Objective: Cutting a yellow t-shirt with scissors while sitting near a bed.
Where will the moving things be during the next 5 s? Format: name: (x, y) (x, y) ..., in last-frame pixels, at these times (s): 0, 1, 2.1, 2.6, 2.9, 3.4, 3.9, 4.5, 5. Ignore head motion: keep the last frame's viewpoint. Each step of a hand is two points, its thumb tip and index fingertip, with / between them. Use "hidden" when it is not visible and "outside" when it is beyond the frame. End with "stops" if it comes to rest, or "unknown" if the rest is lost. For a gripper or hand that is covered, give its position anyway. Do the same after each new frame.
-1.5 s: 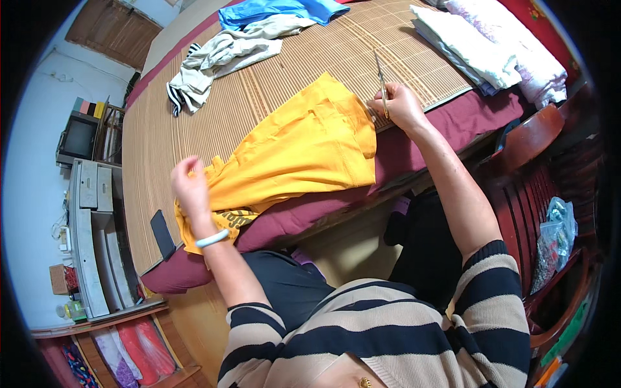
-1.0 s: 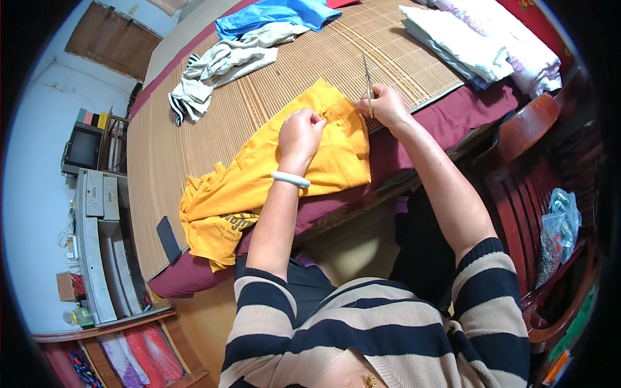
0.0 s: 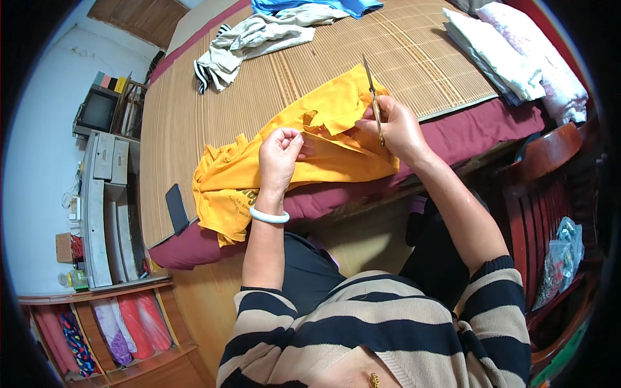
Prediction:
yellow t-shirt: (303, 150) (279, 145) (278, 149) (284, 147) (284, 145) (288, 145) (288, 145) (286, 147) (275, 140)
gold-handled scissors: (375, 101) (357, 120) (366, 116) (400, 97) (395, 95) (376, 101) (380, 100) (361, 108) (360, 112)
left hand: (301, 135)/(302, 137) (317, 143)/(319, 136) (334, 156)/(333, 150) (344, 159)/(332, 156) (334, 152)/(327, 153) (345, 165)/(348, 152) (346, 158)/(340, 148) (340, 149)/(340, 153) (313, 146)/(320, 146)
right hand: (359, 123)/(368, 118) (339, 145)/(349, 138) (353, 148)/(364, 137) (384, 122)/(394, 117) (379, 119)/(388, 114) (366, 120)/(373, 113) (361, 114)/(369, 113) (339, 132)/(348, 127) (337, 132)/(346, 136)

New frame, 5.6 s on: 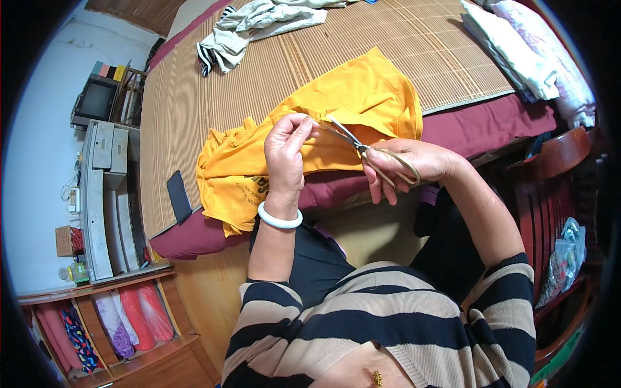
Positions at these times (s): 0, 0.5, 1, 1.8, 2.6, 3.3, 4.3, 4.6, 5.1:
yellow t-shirt: (312, 138) (320, 139) (308, 106) (304, 109) (314, 124) (323, 134) (315, 121) (319, 122) (310, 137)
gold-handled scissors: (363, 150) (352, 146) (353, 140) (353, 137) (389, 99) (392, 96) (389, 100) (388, 101) (389, 96)
left hand: (307, 121)/(313, 121) (314, 127)/(315, 131) (327, 132)/(330, 134) (329, 132)/(328, 136) (334, 164)/(319, 163) (316, 141)/(318, 128) (358, 159)/(358, 156) (325, 144)/(323, 145) (280, 128)/(280, 123)
right hand: (365, 150)/(376, 180) (351, 147)/(366, 179) (357, 129)/(363, 173) (355, 125)/(367, 166) (372, 116)/(386, 130) (375, 108)/(376, 114) (372, 114)/(373, 117) (370, 115)/(373, 120) (374, 106)/(378, 117)

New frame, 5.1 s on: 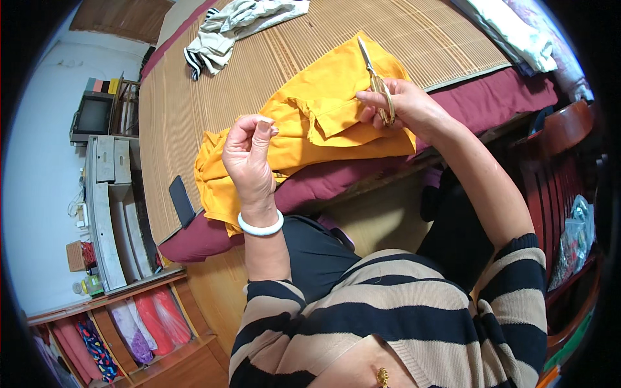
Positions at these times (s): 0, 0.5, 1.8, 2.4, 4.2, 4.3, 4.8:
yellow t-shirt: (296, 131) (289, 131) (290, 126) (290, 126) (299, 107) (299, 106) (305, 105)
gold-handled scissors: (376, 80) (339, 141) (332, 133) (369, 89) (360, 92) (361, 91) (369, 85)
left hand: (265, 126)/(265, 121) (250, 125)/(254, 123) (279, 144)/(277, 144) (328, 205)/(322, 200) (319, 126)/(319, 124) (312, 124)/(312, 122) (310, 123)/(304, 126)
right hand: (361, 92)/(367, 103) (350, 120)/(347, 183) (339, 119)/(348, 166) (365, 115)/(371, 103) (343, 121)/(352, 111) (344, 119)/(353, 110) (348, 110)/(359, 103)

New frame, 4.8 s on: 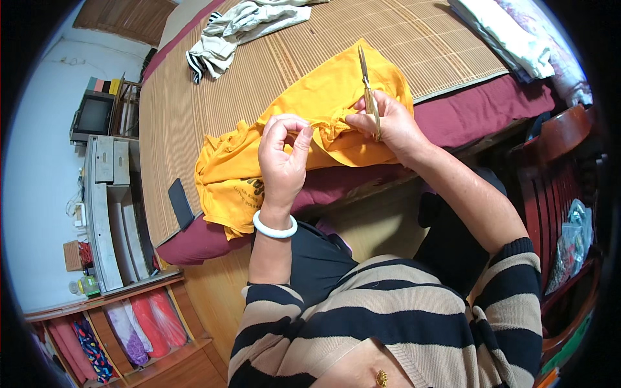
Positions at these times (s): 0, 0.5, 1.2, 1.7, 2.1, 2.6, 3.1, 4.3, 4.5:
yellow t-shirt: (307, 111) (302, 115) (294, 140) (294, 140) (295, 140) (300, 142) (295, 141) (285, 117) (288, 118)
gold-handled scissors: (369, 92) (370, 89) (361, 98) (347, 151) (340, 150) (337, 144) (336, 149) (371, 142) (366, 136)
left hand: (311, 129)/(305, 131) (326, 140)/(315, 140) (275, 125)/(275, 126) (276, 125)/(273, 126) (282, 127)/(281, 129) (294, 130)/(292, 133) (280, 130)/(278, 130) (313, 128)/(324, 126) (325, 138)/(321, 133)
right hand: (348, 116)/(359, 109) (349, 113)/(360, 108) (366, 97)/(368, 129) (349, 143)/(364, 182) (341, 141)/(352, 185) (339, 136)/(346, 175) (339, 143)/(347, 176) (367, 140)/(389, 170) (362, 133)/(384, 164)

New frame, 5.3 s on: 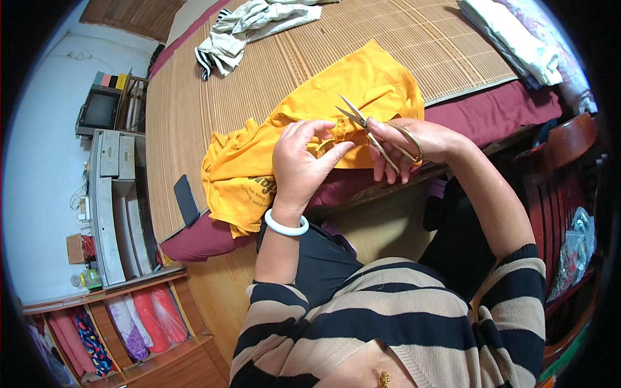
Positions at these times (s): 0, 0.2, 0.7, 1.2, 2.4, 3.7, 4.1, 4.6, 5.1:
yellow t-shirt: (299, 114) (300, 116) (312, 137) (314, 115) (311, 121) (320, 133) (321, 134) (316, 121) (314, 123)
gold-handled scissors: (369, 128) (367, 127) (361, 141) (347, 153) (366, 108) (376, 87) (379, 86) (379, 86) (400, 76)
left hand: (338, 138)/(329, 132) (327, 132)/(322, 132) (301, 122)/(301, 125) (310, 123)/(300, 128) (313, 143)/(305, 150) (313, 127)/(323, 139) (311, 127)/(321, 142) (334, 145)/(333, 137) (335, 152)/(336, 146)
right hand: (369, 118)/(380, 165) (367, 117)/(377, 163) (365, 121)/(369, 176) (348, 136)/(355, 189) (375, 91)/(382, 143) (359, 117)/(369, 106) (361, 116)/(371, 107) (358, 114)/(370, 106) (387, 94)/(400, 94)

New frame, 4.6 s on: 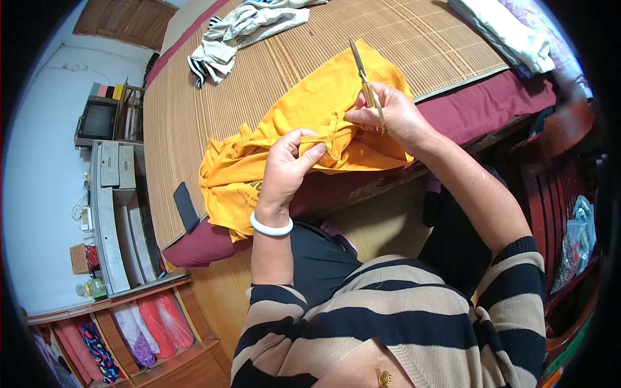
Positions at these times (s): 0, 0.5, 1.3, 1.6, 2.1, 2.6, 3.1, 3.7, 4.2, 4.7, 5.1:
yellow t-shirt: (306, 124) (304, 126) (286, 133) (268, 152) (277, 147) (292, 139) (264, 157) (264, 160) stops
gold-handled scissors: (367, 85) (388, 73) (412, 53) (407, 55) (403, 61) (398, 64) (387, 65) (368, 86) (357, 88) (379, 82) (381, 80)
left hand: (324, 147)/(323, 139) (325, 154)/(327, 147) (188, 158)/(189, 149) (182, 191)/(185, 186) (246, 109)/(240, 101) (319, 77)/(306, 77) (336, 132)/(339, 112) (335, 142)/(335, 138) (328, 143)/(329, 141) (332, 146)/(329, 147) (334, 142)/(333, 134)
right hand: (347, 114)/(358, 106) (375, 93)/(389, 92) (410, 67)/(423, 70) (407, 69)/(420, 73) (402, 74)/(414, 74) (397, 76)/(407, 74) (387, 79)/(398, 85) (363, 105)/(369, 104) (352, 127)/(349, 97) (360, 101)/(367, 94) (364, 96)/(369, 90)

